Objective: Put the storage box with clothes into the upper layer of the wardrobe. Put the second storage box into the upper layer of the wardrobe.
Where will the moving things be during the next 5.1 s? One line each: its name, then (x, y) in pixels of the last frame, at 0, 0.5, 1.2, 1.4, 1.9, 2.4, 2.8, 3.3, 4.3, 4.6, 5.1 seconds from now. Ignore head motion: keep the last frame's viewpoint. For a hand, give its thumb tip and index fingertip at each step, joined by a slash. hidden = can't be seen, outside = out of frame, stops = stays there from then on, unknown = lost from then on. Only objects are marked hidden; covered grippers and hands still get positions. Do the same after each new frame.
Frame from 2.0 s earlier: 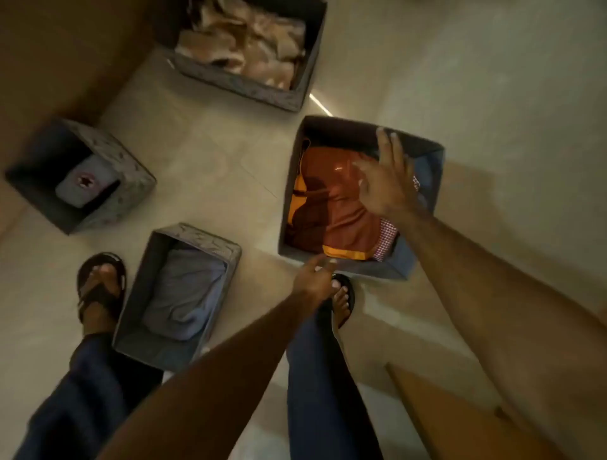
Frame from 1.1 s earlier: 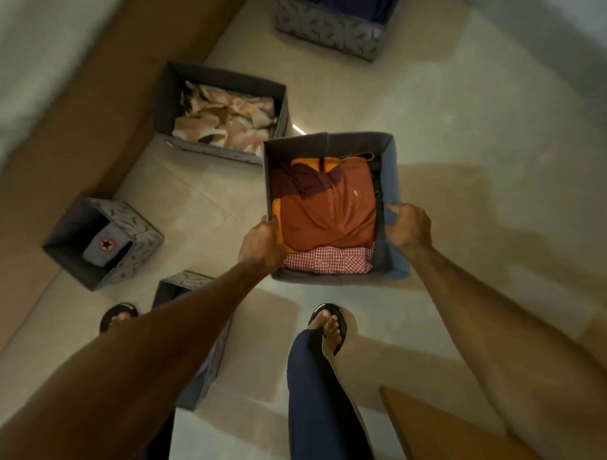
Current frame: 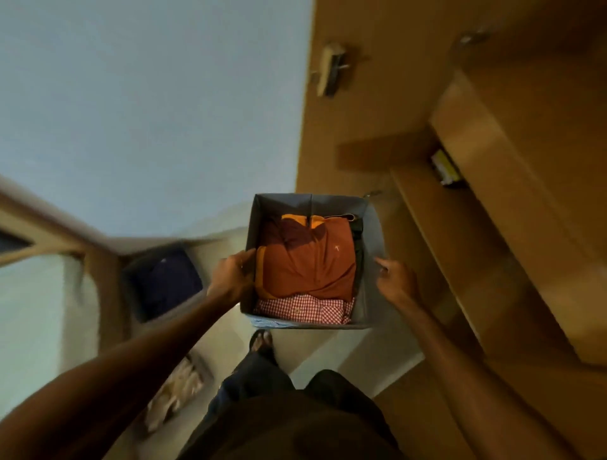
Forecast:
grey storage box with orange clothes: (313, 261) (445, 184) outside outside outside outside outside outside stops
left hand: (257, 268)/(259, 251) (404, 138)/(414, 123) outside outside outside outside outside outside (305, 201)/(299, 190) (206, 247)/(193, 239) (131, 281)/(118, 282)
right hand: (384, 273)/(376, 255) (542, 225)/(539, 203) outside outside outside outside outside outside (363, 186)/(361, 182) (268, 199)/(264, 196) (178, 227)/(176, 227)

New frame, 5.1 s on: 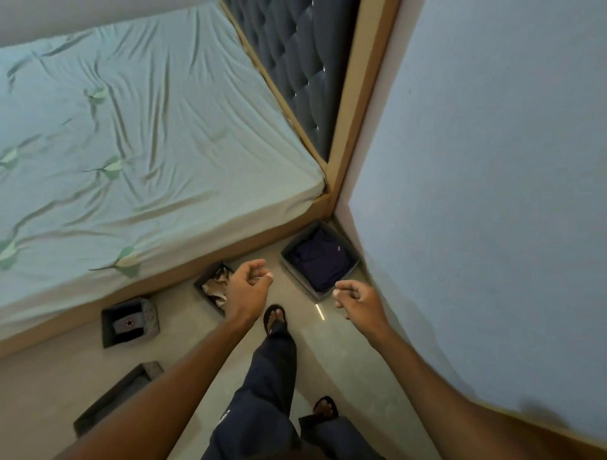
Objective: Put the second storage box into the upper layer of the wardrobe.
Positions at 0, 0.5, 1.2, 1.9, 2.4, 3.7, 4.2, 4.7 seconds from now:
grey storage box with dark purple clothes: (320, 259) (320, 259) (311, 272) (323, 301) (351, 374) outside hidden hidden
left hand: (269, 277)/(266, 265) (297, 251)/(295, 246) (295, 284)/(294, 282) (278, 293)/(282, 278) (302, 328)/(321, 314) unknown
right hand: (335, 293)/(335, 289) (329, 245)/(330, 242) (335, 258)/(337, 259) (373, 306)/(367, 299) outside/(397, 457) unknown

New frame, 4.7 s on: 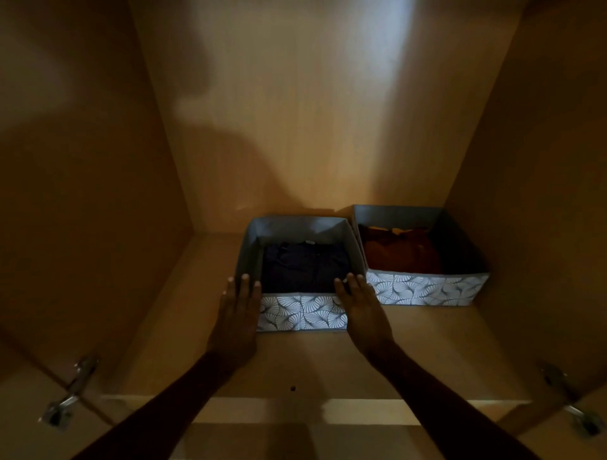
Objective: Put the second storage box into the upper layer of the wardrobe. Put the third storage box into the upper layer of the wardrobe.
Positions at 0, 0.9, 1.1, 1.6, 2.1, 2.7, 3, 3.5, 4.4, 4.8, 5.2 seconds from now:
grey storage box with dark purple clothes: (302, 273) (302, 250) (300, 246) (307, 257) stops
left hand: (241, 328)/(251, 290) (272, 298)/(262, 246) (276, 290)/(264, 246) (259, 337)/(254, 320) outside unknown
right hand: (363, 328)/(344, 288) (339, 296)/(339, 248) (336, 294)/(337, 248) (312, 328)/(317, 299) outside unknown

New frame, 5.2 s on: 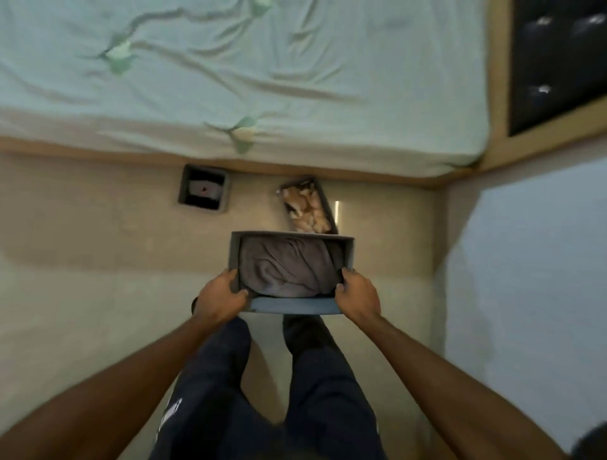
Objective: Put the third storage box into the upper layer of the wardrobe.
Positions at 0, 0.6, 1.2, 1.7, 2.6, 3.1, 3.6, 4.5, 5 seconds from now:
narrow storage box with grey cloth: (291, 271) (447, 375) outside outside outside outside outside outside hidden
left hand: (247, 292)/(242, 274) (397, 306)/(406, 297) outside outside outside outside outside outside outside
right hand: (342, 284)/(343, 276) outside/(479, 446) outside outside outside outside outside outside outside

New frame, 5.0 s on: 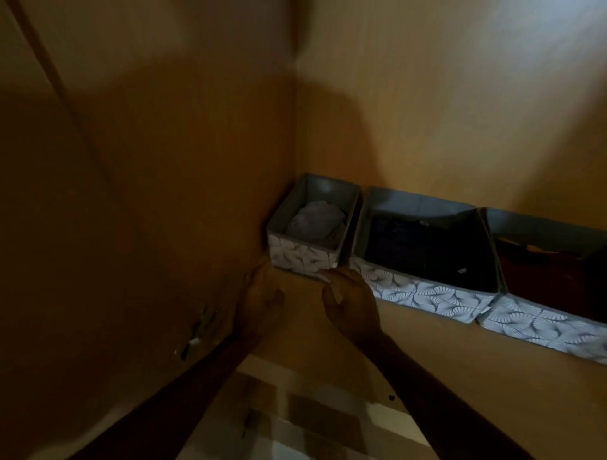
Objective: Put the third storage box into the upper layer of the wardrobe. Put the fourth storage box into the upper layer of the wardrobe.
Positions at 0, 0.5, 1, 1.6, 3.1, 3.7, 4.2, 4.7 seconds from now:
left hand: (281, 289)/(265, 266) outside unknown
right hand: (326, 287)/(323, 273) outside outside unknown

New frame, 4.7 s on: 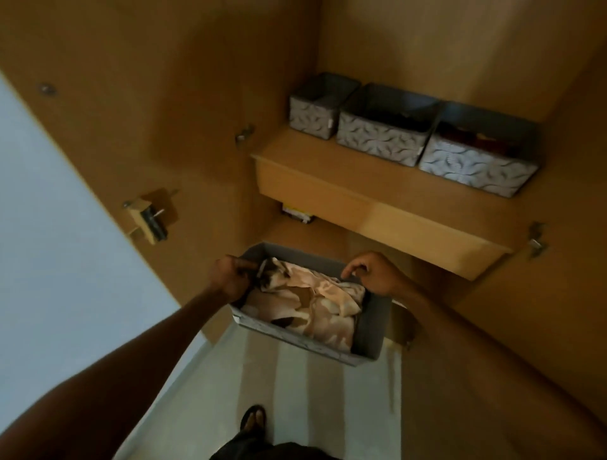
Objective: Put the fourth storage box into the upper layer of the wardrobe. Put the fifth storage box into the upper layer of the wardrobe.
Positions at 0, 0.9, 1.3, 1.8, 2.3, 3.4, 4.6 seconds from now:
storage box with beige patterned cloth: (309, 303) (419, 176) (452, 176) (475, 176) (483, 172) (507, 179) hidden
left hand: (248, 276)/(256, 271) (374, 154)/(384, 153) (406, 161)/(403, 141) (429, 170)/(426, 169) (440, 169)/(433, 168) (301, 248)/(306, 243) outside
right hand: (362, 271)/(344, 280) (475, 193)/(466, 186) (514, 202)/(518, 203) (540, 213)/(532, 215) (541, 206)/(536, 211) (369, 251)/(364, 247) outside

